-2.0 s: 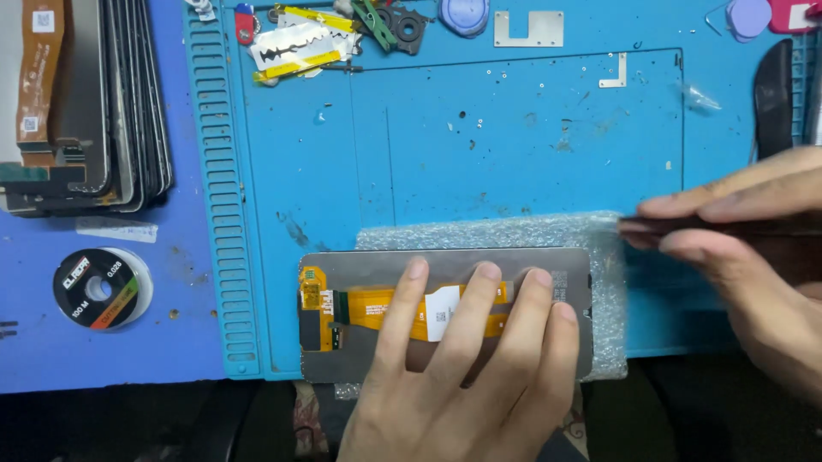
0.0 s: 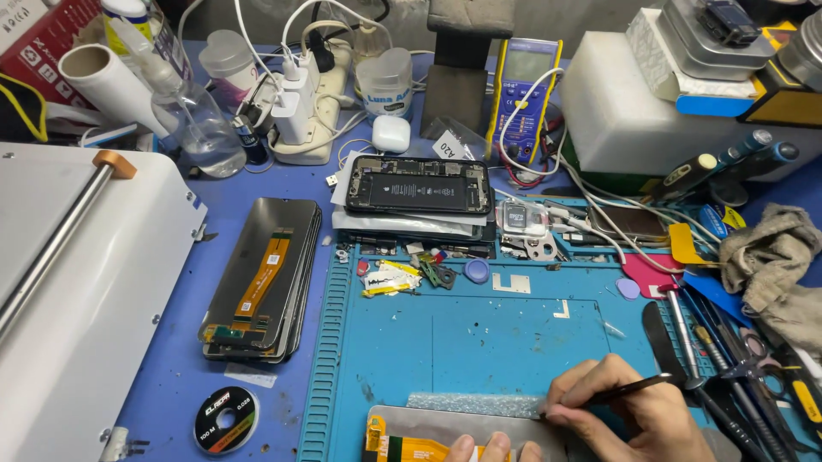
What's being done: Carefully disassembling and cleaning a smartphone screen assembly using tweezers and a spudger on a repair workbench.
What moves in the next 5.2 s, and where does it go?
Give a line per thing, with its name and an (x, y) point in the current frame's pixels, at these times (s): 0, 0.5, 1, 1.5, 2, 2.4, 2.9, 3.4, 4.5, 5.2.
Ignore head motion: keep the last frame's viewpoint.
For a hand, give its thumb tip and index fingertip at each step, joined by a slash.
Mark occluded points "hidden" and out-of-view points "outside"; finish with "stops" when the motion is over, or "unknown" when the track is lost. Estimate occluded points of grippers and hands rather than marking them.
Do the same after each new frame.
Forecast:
black tweezers: (609, 394) (605, 391) (602, 406) (597, 422) (596, 430) (597, 436) (585, 434) (571, 426) (607, 442) outside
right hand: (560, 418)/(574, 401) (553, 414)/(569, 401) (557, 428)/(564, 415) (554, 428)/(567, 411) (562, 437)/(574, 436) (563, 442)/(571, 437) (545, 442)/(559, 427) (536, 437)/(550, 415) (581, 447)/(587, 422) outside/(588, 453)

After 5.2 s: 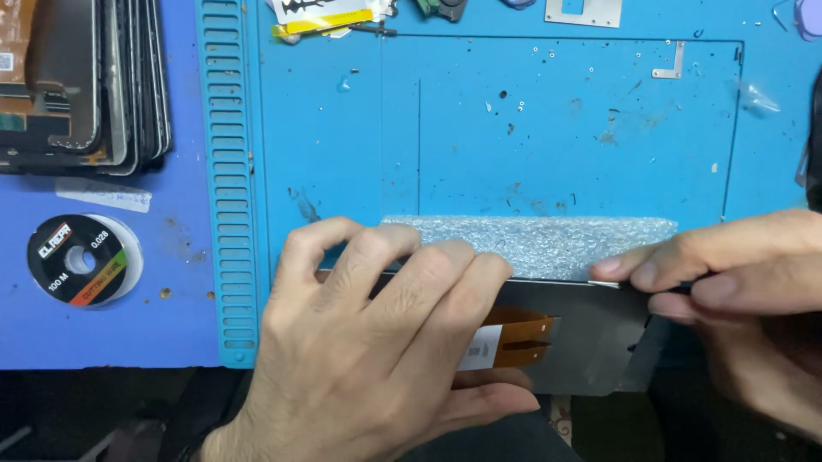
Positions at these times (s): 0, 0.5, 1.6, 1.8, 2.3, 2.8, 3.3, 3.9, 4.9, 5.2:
smartphone screen assembly with orange flex cable: (485, 334) (483, 332) (466, 347) (470, 350) (464, 350) (468, 351) (475, 350) (471, 354) (469, 357) (484, 346)
black tweezers: (726, 290) (708, 284) (684, 290) (680, 290) (680, 294) (688, 288) (687, 290) (693, 284) (696, 295) (710, 303)
left hand: (550, 394)/(492, 259) (541, 408)/(483, 261) (535, 431)/(471, 271) (535, 423)/(472, 272) (538, 429)/(474, 272) (525, 441)/(481, 275) (527, 444)/(484, 278) (533, 451)/(497, 251) (538, 446)/(490, 256) (534, 445)/(481, 308)
right hand: (680, 280)/(708, 273) (644, 285)/(656, 282) (612, 292)/(632, 282) (631, 292)/(647, 280) (617, 301)/(635, 293) (607, 284)/(616, 296) (602, 278)/(613, 287) (607, 289)/(619, 276) (619, 281)/(620, 283) (614, 289)/(637, 277)

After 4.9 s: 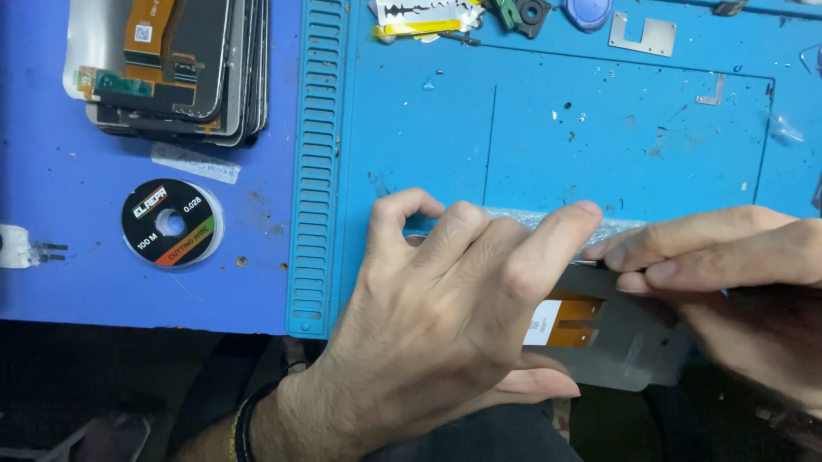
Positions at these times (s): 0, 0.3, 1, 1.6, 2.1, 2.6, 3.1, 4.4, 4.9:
smartphone screen assembly with orange flex cable: (534, 314) (538, 316) (542, 329) (538, 344) (543, 328) (530, 328) stops
black tweezers: (719, 282) (736, 280) (722, 280) (722, 297) (756, 268) (721, 289) (711, 304) (716, 314) (703, 311)
left hand: (585, 410)/(575, 211) (580, 411)/(542, 277) (535, 310)/(521, 304) (521, 331)/(517, 322) (593, 427)/(519, 315) (562, 426)/(494, 339) (561, 422)/(488, 343) (563, 431)/(489, 348) (550, 431)/(490, 345)
right hand: (647, 275)/(653, 271) (649, 274)/(674, 258) (633, 296)/(644, 293) (631, 312)/(638, 307) (639, 279)/(647, 269) (607, 274)/(640, 265) (618, 294)/(638, 281) (627, 296)/(620, 308) (610, 289)/(624, 299)

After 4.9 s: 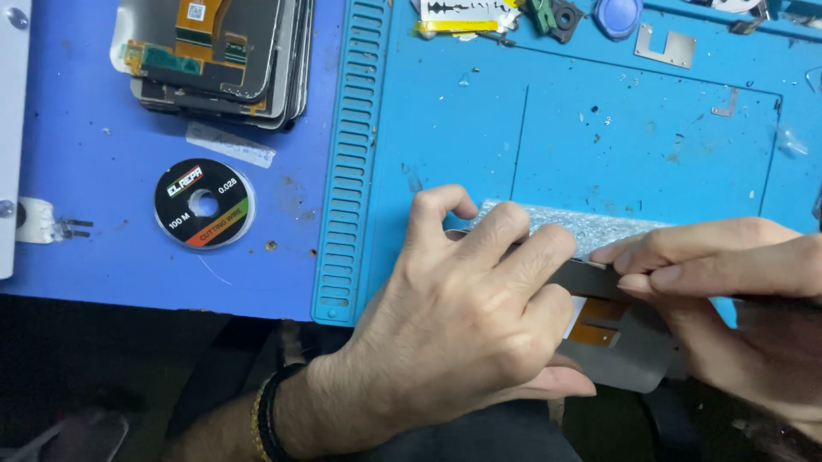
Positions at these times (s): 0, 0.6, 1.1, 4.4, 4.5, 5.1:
black tweezers: (726, 294) (726, 288) outside hidden (809, 301) (724, 261)
left hand: (574, 408)/(519, 323) (584, 408)/(522, 322) (616, 401)/(548, 309) (594, 393)/(531, 245) (593, 400)/(531, 249) (577, 375)/(528, 240)
right hand: (633, 274)/(649, 282) (619, 279)/(652, 262) (817, 234)/(752, 237) unknown

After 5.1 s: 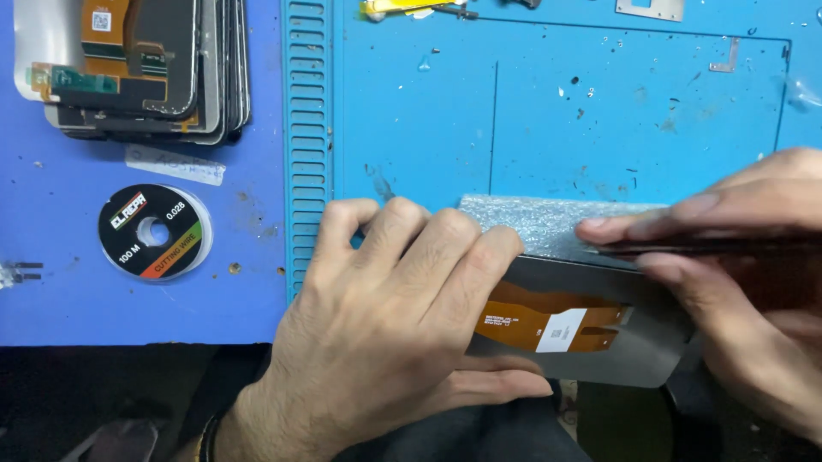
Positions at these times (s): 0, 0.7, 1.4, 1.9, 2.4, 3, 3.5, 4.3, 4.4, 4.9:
smartphone screen assembly with orange flex cable: (520, 317) (512, 314) (506, 312) (504, 313) (508, 315) (524, 335) (521, 335) (524, 330) (520, 330) (520, 323)
black tweezers: (726, 246) (690, 267) (677, 267) (675, 268) (674, 267) (671, 263) (683, 266) (689, 282) (683, 286) (727, 259)
left hand: (557, 387)/(496, 239) (555, 392)/(492, 237) (541, 400)/(490, 237) (548, 399)/(489, 236) (548, 406)/(489, 235) (548, 430)/(491, 253) (545, 430)/(492, 247) (551, 420)/(497, 246) (547, 415)/(493, 243) (554, 411)/(503, 243)
right hand: (662, 243)/(686, 201) (644, 256)/(639, 254) (619, 269)/(624, 264) (607, 272)/(619, 261) (601, 272)/(608, 270) (632, 262)/(634, 259) (623, 260)/(634, 261) (627, 278)/(641, 268) (625, 289)/(637, 272) (660, 267)/(653, 249)

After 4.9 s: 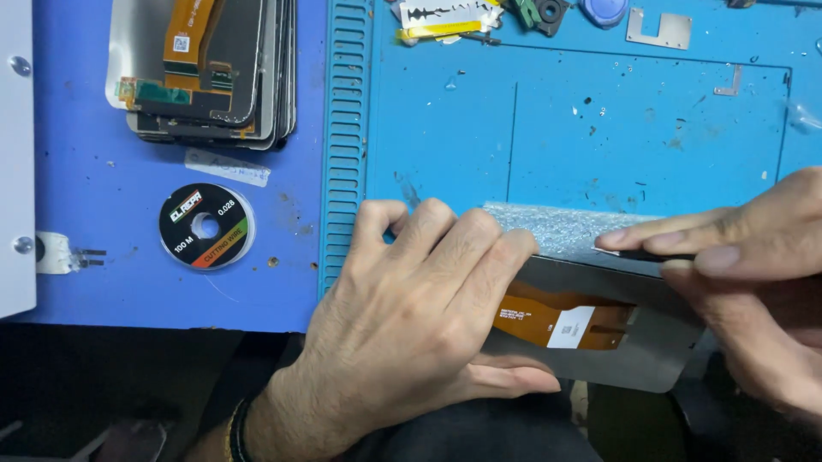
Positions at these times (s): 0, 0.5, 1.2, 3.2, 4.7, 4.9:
black tweezers: (719, 261) (732, 217) (608, 262) hidden (674, 273) (668, 273)
left hand: (562, 396)/(514, 241) (560, 402)/(520, 221) (561, 418)/(514, 207) (570, 416)/(506, 248) (566, 395)/(497, 248) (564, 401)/(497, 247)
right hand: (660, 270)/(651, 251) (678, 234)/(639, 199) (606, 282)/(569, 241) unknown

